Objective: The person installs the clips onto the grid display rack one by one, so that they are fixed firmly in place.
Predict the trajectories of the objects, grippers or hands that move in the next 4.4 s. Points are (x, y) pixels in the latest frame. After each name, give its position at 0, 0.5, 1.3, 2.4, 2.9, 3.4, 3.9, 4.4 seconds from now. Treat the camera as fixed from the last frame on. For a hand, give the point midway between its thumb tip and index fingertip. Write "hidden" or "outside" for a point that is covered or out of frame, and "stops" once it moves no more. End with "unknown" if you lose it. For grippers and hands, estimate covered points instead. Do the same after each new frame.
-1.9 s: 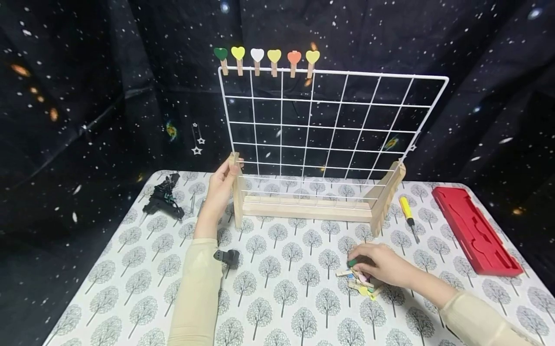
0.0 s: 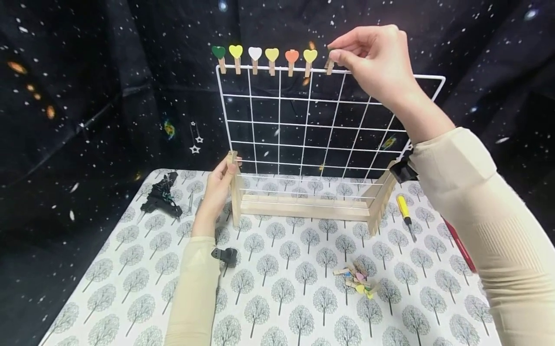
purple heart clip: hidden hidden hidden (361, 270) (362, 270) (361, 268) (365, 261) (369, 194)
right hand: (325, 56) (323, 59) (325, 54) (357, 263) (361, 269) (355, 265) (363, 259) (364, 190)

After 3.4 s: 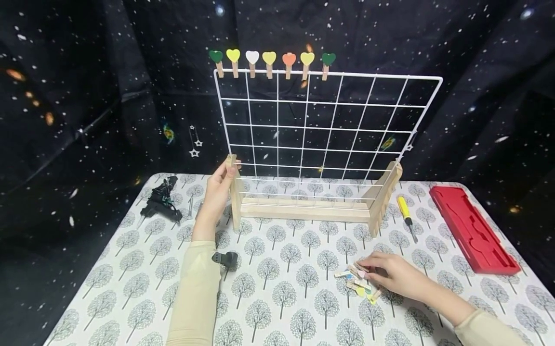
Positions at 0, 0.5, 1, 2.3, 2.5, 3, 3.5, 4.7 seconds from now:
purple heart clip: (362, 269) (366, 262) (369, 194) (350, 67) stops
right hand: (356, 266) (364, 260) (363, 191) (348, 63) (343, 65) (349, 59) (352, 171) (364, 296)

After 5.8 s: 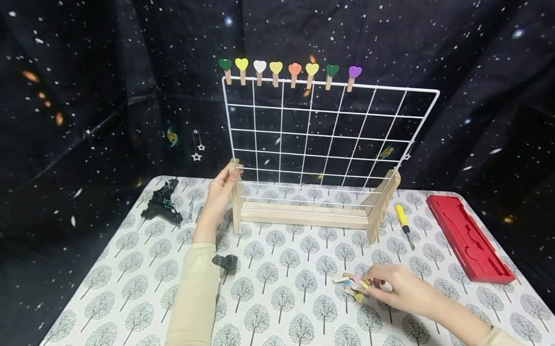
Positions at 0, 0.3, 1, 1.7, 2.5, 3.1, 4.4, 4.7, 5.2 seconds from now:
bright yellow heart clip: (366, 285) (362, 209) (378, 75) (366, 77) stops
pink heart clip: (354, 278) (354, 278) (354, 278) (354, 278) (354, 278) (354, 278) (353, 275) (354, 274) (364, 224)
right hand: (357, 283) (353, 208) (374, 71) (361, 73) (361, 74) (376, 104) (347, 273) (350, 273) (359, 225)

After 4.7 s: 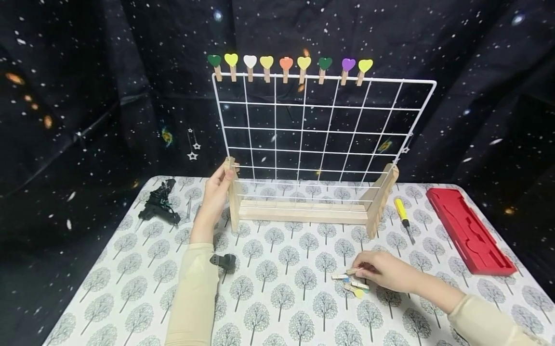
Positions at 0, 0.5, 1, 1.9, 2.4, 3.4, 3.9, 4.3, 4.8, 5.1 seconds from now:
pink heart clip: (353, 271) (362, 221) (372, 131) (385, 63) (379, 72) stops
right hand: (349, 270) (357, 222) (372, 129) (383, 55) (376, 65) (384, 66) (355, 199) (353, 272) (355, 284) (356, 285)

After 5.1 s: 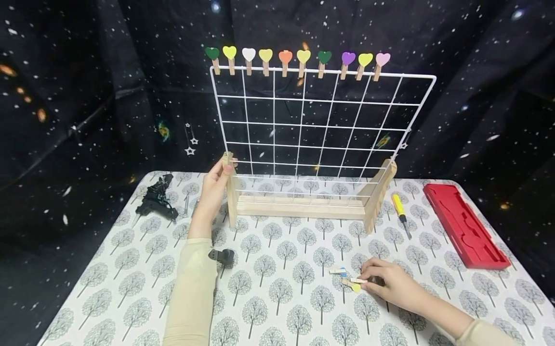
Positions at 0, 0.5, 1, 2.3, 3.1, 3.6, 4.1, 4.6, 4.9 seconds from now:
teal heart clip: (360, 281) (363, 271) (365, 214) (400, 59) (393, 69) stops
right hand: (354, 281) (358, 269) (360, 212) (401, 50) (391, 63) (394, 61) (380, 144) (349, 261) (347, 282)

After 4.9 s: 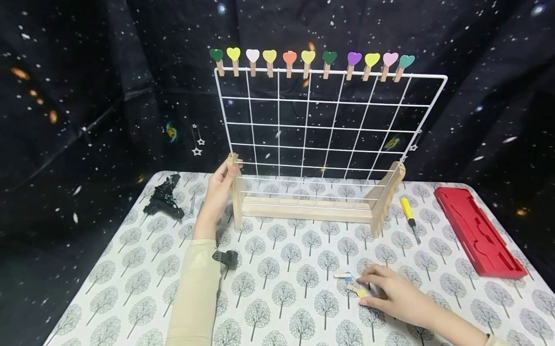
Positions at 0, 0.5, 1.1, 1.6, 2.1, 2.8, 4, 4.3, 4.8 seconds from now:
pale yellow heart clip: (358, 291) (358, 290) (360, 287) (375, 221) (436, 90) (430, 60) (423, 67) stops
right hand: (352, 286) (352, 289) (355, 285) (373, 218) (436, 87) (429, 50) (421, 63) (424, 80) (380, 188)

